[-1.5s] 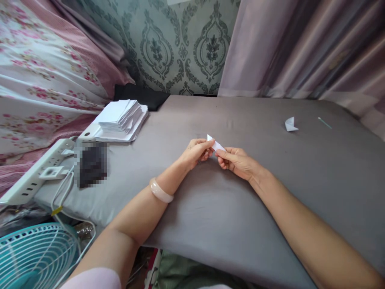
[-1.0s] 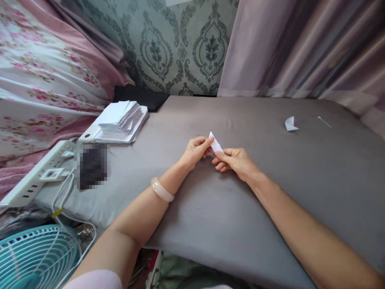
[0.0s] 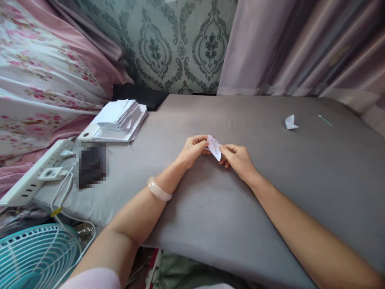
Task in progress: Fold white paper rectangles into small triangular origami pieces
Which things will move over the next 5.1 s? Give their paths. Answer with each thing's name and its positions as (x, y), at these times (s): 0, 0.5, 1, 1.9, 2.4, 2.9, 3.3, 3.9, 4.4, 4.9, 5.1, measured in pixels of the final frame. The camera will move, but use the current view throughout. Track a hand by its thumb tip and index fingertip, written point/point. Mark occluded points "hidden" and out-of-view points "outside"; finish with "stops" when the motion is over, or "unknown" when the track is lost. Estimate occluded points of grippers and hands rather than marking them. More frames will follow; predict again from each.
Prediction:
left hand: (212, 144)/(216, 140) (215, 148)/(215, 143) (217, 150)/(214, 152) (215, 146)/(217, 150) (213, 144)/(215, 142) (204, 139)/(207, 134) (207, 142)/(212, 137) (211, 145)/(212, 146) (209, 149)/(213, 149) (207, 152)/(214, 148) (206, 150)/(212, 147)
right hand: (218, 146)/(215, 151) (216, 153)/(213, 152) (217, 151)/(218, 155) (219, 151)/(220, 156) (219, 147)/(217, 149) (213, 150)/(212, 150) (217, 149)/(215, 152) (222, 148)/(221, 150) (222, 152)/(219, 153) (220, 156)/(217, 154) (221, 151)/(217, 147)

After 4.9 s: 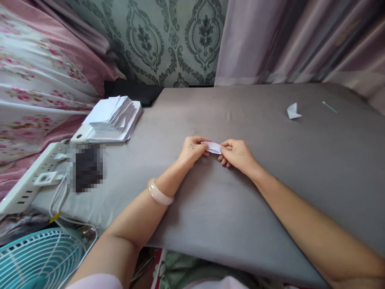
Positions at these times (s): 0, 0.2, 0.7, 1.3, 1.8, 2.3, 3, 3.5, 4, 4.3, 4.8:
small white origami piece: (214, 148) (213, 146) (207, 144) (209, 142) (207, 142) (209, 141) (284, 112) (281, 109) stops
left hand: (206, 147)/(213, 143) (205, 146)/(211, 142) (201, 142)/(206, 139) (206, 144)/(211, 136) (204, 147)/(209, 137) (207, 142)/(209, 135) (208, 139)/(208, 136) (208, 139)/(209, 137) (207, 139)/(209, 138) (207, 139)/(209, 137) (199, 139)/(202, 139)
right hand: (220, 151)/(217, 149) (221, 146)/(216, 142) (211, 152)/(210, 151) (214, 152)/(211, 152) (210, 155)/(207, 158) (212, 153)/(211, 156) (287, 120)/(279, 124) (283, 117)/(278, 116) (281, 118)/(278, 114) (284, 123)/(287, 112) (230, 161)/(228, 153)

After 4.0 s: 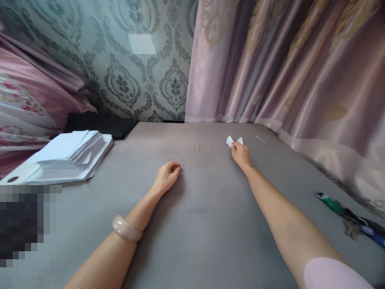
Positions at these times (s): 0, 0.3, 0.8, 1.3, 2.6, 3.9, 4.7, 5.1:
white paper rectangle: hidden hidden hidden hidden (75, 140) (197, 161) (200, 172) (200, 169)
left hand: (179, 168)/(181, 167) (179, 168)/(181, 167) (172, 169)/(175, 169) (170, 176)/(171, 179) (88, 149)/(70, 148) (185, 169)/(185, 158) (185, 181)/(184, 174) (184, 181)/(182, 174)
right hand: (233, 147)/(231, 144) (235, 152)/(236, 144) (200, 187)/(198, 180) (202, 187)/(197, 180) (200, 184)/(197, 178) (223, 164)/(205, 170) (209, 173)/(207, 171) (210, 173)/(209, 171)

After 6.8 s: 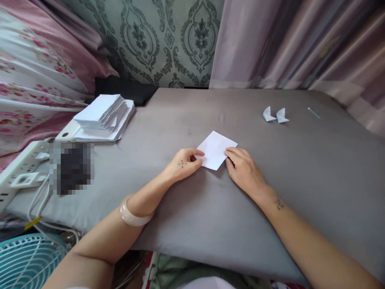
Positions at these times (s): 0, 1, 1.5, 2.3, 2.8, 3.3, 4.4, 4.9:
white paper rectangle: (215, 150) (228, 141) (229, 143) (215, 154) (216, 151) (211, 156) (212, 146) (212, 146)
left hand: (204, 161)/(205, 156) (205, 156)/(208, 152) (205, 156)/(205, 151) (198, 162)/(208, 162) (195, 159)/(201, 159) (202, 168)/(208, 145) (200, 149)/(197, 153) (200, 149)/(197, 153)
right hand: (228, 159)/(221, 153) (236, 145)/(235, 142) (233, 149)/(231, 144) (226, 165)/(217, 156) (239, 158)/(228, 147) (230, 161)/(213, 157) (224, 150)/(227, 158) (225, 151)/(228, 157)

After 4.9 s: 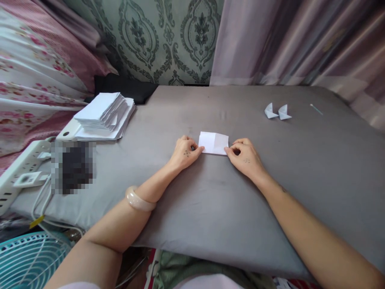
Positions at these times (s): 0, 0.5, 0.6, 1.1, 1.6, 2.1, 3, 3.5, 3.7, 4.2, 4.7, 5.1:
left hand: (202, 147)/(198, 151) (201, 150)/(199, 154) (202, 148)/(199, 154) (201, 147)/(198, 153) (200, 147)/(198, 153) (200, 146)/(199, 144) (202, 150)/(205, 148) (194, 151)/(207, 151) (208, 156)/(208, 151) (215, 155)/(209, 156) (217, 158)/(213, 147) (218, 156)/(214, 144)
right hand: (227, 148)/(230, 154) (227, 150)/(230, 157) (227, 150)/(230, 157) (227, 148)/(228, 155) (226, 148)/(229, 155) (226, 149)/(225, 148) (210, 167)/(207, 153) (221, 163)/(221, 157) (233, 162)/(226, 162) (241, 138)/(234, 139) (223, 142)/(224, 143) (225, 135)/(229, 136)

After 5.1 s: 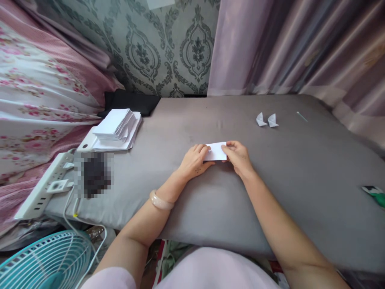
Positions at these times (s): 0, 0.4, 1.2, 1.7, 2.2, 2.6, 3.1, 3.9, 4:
white paper rectangle: (215, 152) (207, 146) (212, 154) stops
left hand: (215, 162)/(211, 152) (204, 145)/(204, 148) (202, 159)/(206, 159) (204, 158)/(204, 158) (205, 153)/(202, 158) (204, 152)/(202, 157) (203, 152)/(202, 158) (205, 154)/(208, 156) (206, 155)/(208, 158)
right hand: (221, 144)/(224, 145) (216, 146)/(220, 142) (227, 156)/(219, 153) (220, 158)/(220, 160) (218, 153)/(221, 158) (217, 152)/(222, 158) (216, 153)/(221, 158) (220, 153)/(223, 154) (219, 153)/(216, 152)

